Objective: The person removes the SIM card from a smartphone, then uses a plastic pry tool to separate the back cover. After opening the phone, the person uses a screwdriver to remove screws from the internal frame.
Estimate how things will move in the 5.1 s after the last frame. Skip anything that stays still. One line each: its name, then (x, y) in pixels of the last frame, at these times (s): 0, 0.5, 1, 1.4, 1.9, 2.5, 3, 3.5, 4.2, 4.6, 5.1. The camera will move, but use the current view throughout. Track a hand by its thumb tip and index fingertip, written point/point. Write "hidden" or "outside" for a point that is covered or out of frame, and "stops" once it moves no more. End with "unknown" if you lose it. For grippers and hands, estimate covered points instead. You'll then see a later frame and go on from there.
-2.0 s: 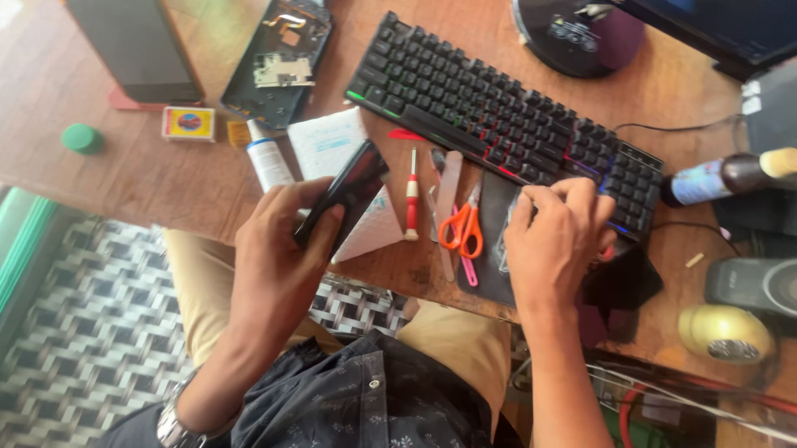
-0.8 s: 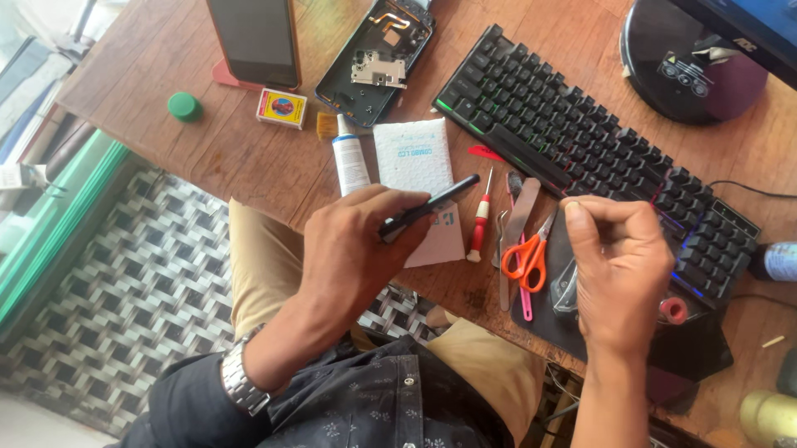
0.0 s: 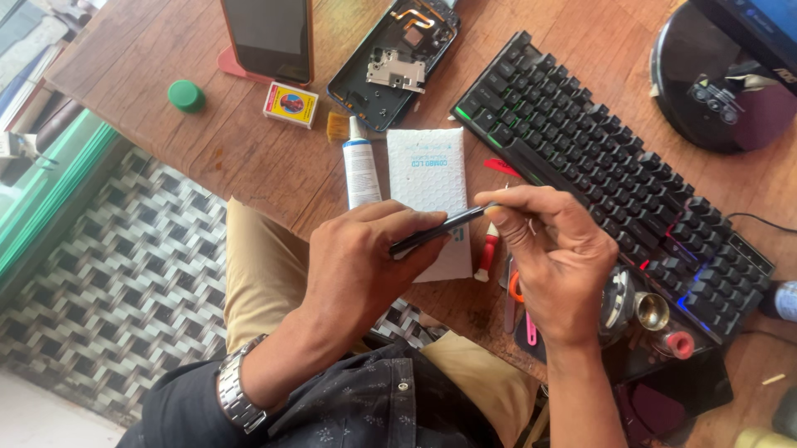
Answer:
dark blue smartphone: (438, 230) (434, 233) (432, 238) (433, 235) (433, 210) (454, 246) (477, 238) (491, 238) (477, 245) stops
thin SIM ejector pin: (487, 207) (472, 209) (519, 218) (555, 226) (599, 235) hidden hidden hidden hidden hidden hidden
left hand: (437, 241)/(443, 216) (438, 243)/(443, 219) (440, 248)/(442, 222) (439, 243)/(446, 220) (428, 230)/(422, 202) (447, 237)/(435, 180) (466, 240)/(424, 162) (438, 196)/(458, 175) (426, 195)/(430, 203) (429, 192)/(439, 199) (431, 189)/(441, 194)
right hand: (492, 210)/(499, 197) (482, 213)/(485, 199) (467, 224)/(478, 209) (473, 213)/(481, 202) (617, 220)/(630, 215) (553, 256)/(561, 235) (423, 317)/(524, 210) (439, 299)/(540, 208) (428, 295)/(532, 223) (421, 297)/(544, 219) (432, 296)/(533, 218)

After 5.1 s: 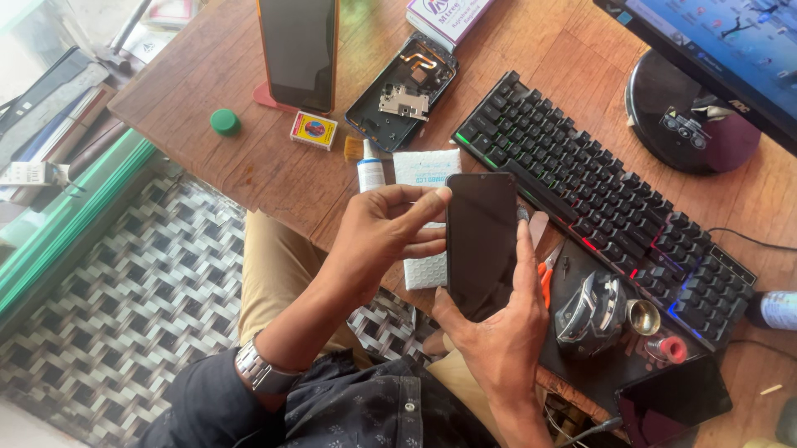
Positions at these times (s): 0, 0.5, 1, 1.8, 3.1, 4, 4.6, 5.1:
dark blue smartphone: (481, 244) (464, 242) (447, 240) (455, 239) (477, 252) (486, 245) stops
SIM card tray: hidden hidden (398, 203) (316, 183) stops
left hand: (435, 196)/(445, 203) (413, 195)/(417, 200) (378, 196)/(383, 200) (307, 181)/(308, 177) (457, 211)/(458, 173) (449, 200)/(464, 174) (445, 205)/(455, 178) (452, 223)/(454, 172)
right hand: (437, 294)/(525, 221) (422, 292)/(508, 217) (411, 293)/(484, 218) (420, 292)/(492, 223) (491, 306)/(464, 251) (449, 297)/(499, 216) (438, 296)/(498, 224) (436, 285)/(502, 208)

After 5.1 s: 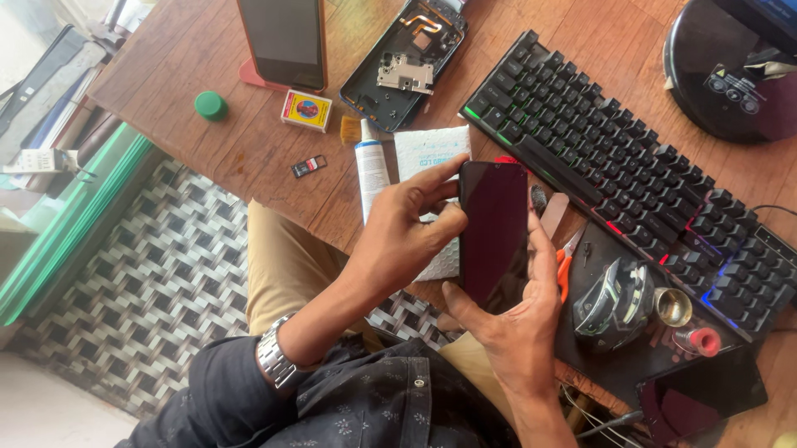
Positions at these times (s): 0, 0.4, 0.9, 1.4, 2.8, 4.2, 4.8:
dark blue smartphone: (493, 235) (500, 241) (518, 220) (524, 208) (489, 234) (479, 297) (490, 302)
left hand: (459, 212)/(462, 154) (467, 241)/(467, 158) (473, 311)/(483, 180) (469, 290)/(488, 194) (442, 202)/(448, 137) (404, 263)/(423, 245) (418, 259)/(462, 232)
right hand: (441, 282)/(515, 196) (524, 241)/(510, 213) (550, 224)/(539, 194) (558, 215)/(537, 197) (516, 237)/(508, 199) (514, 301)/(502, 254) (526, 306)/(518, 261)

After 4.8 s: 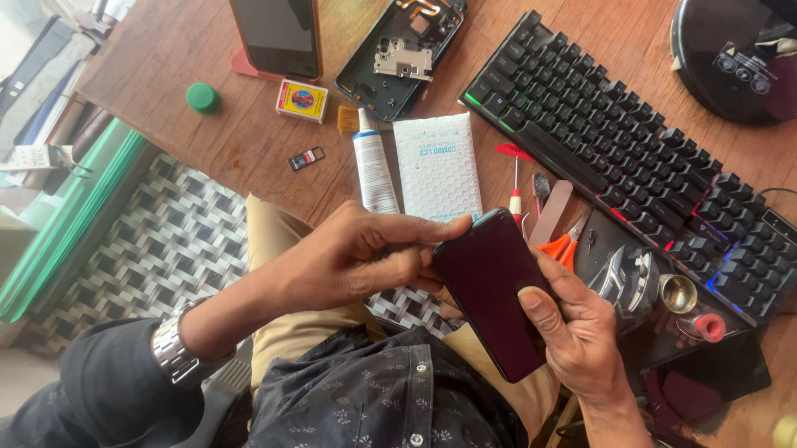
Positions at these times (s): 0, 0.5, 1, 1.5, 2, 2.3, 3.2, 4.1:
dark blue smartphone: (493, 294) (497, 239) (444, 207) (457, 225) (450, 277) (396, 368) (447, 348) (448, 359)
flat grey pry tool: (549, 214) (549, 214) (549, 214) (624, 179) (631, 308) (520, 403) (548, 344) (546, 361)
left hand: (420, 253)/(464, 224) (482, 264)/(473, 186) (443, 183)/(473, 164) (473, 200)/(462, 118) (472, 355)/(453, 217) (404, 389)/(405, 356) (427, 321)/(445, 275) (436, 338)/(451, 286)
right hand: (530, 296)/(522, 251) (522, 262)/(528, 225) (537, 220)/(585, 188) (622, 154)/(632, 161) (614, 306)/(661, 271) (511, 402)/(517, 372) (494, 329)/(508, 311) (488, 338)/(498, 324)

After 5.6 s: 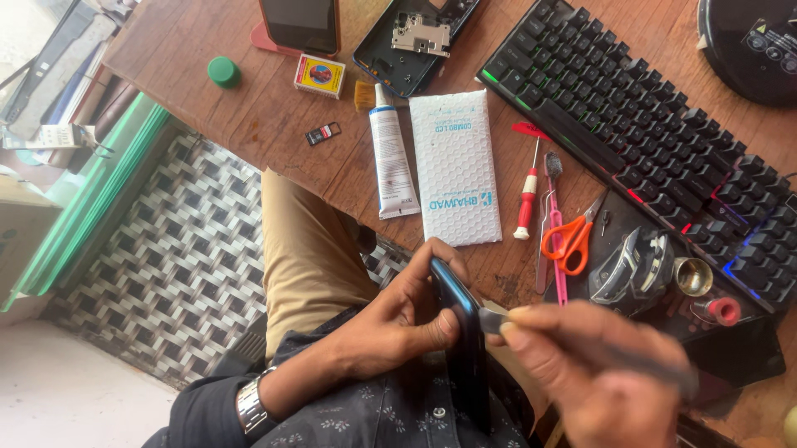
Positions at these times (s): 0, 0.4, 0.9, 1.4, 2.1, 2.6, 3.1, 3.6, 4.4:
dark blue smartphone: (464, 342) (469, 353) (464, 353) (463, 344) (462, 359) (462, 347) (462, 340) (463, 331) (456, 327)
flat grey pry tool: (585, 348) (595, 349) (591, 356) (599, 373) (598, 362) (598, 371) (608, 385) (577, 325) (545, 328)
left hand: (464, 325)/(463, 284) (468, 344)/(476, 300) (465, 343)/(470, 298) (463, 320)/(460, 273) (462, 360)/(464, 312) (457, 343)/(458, 296) (470, 322)/(460, 264) (458, 313)/(469, 268) (448, 290)/(454, 252)
right hand: (523, 339)/(522, 321) (534, 356)/(525, 335) (515, 355)/(514, 331) (518, 336)/(528, 318) (522, 378)/(511, 359) (511, 353)/(512, 335) (528, 331)/(541, 311) (502, 323)/(504, 304) (485, 304)/(491, 287)

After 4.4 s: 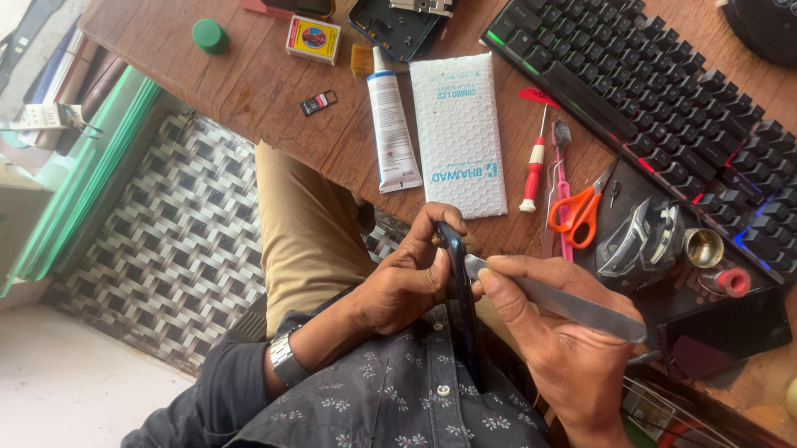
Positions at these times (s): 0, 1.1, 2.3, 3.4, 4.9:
dark blue smartphone: (461, 302) (487, 185) (486, 130) (487, 134) (491, 144)
flat grey pry tool: (555, 300) (607, 289) (591, 201) (596, 198) (592, 238)
left hand: (453, 264)/(458, 225) (500, 156)/(484, 90) (490, 98)/(473, 32) (499, 99)/(477, 42) (513, 119)/(492, 55)
right hand: (493, 277)/(499, 259) (542, 275)/(547, 256) (525, 201)/(528, 188) (523, 201)/(528, 190) (524, 216)/(530, 206)

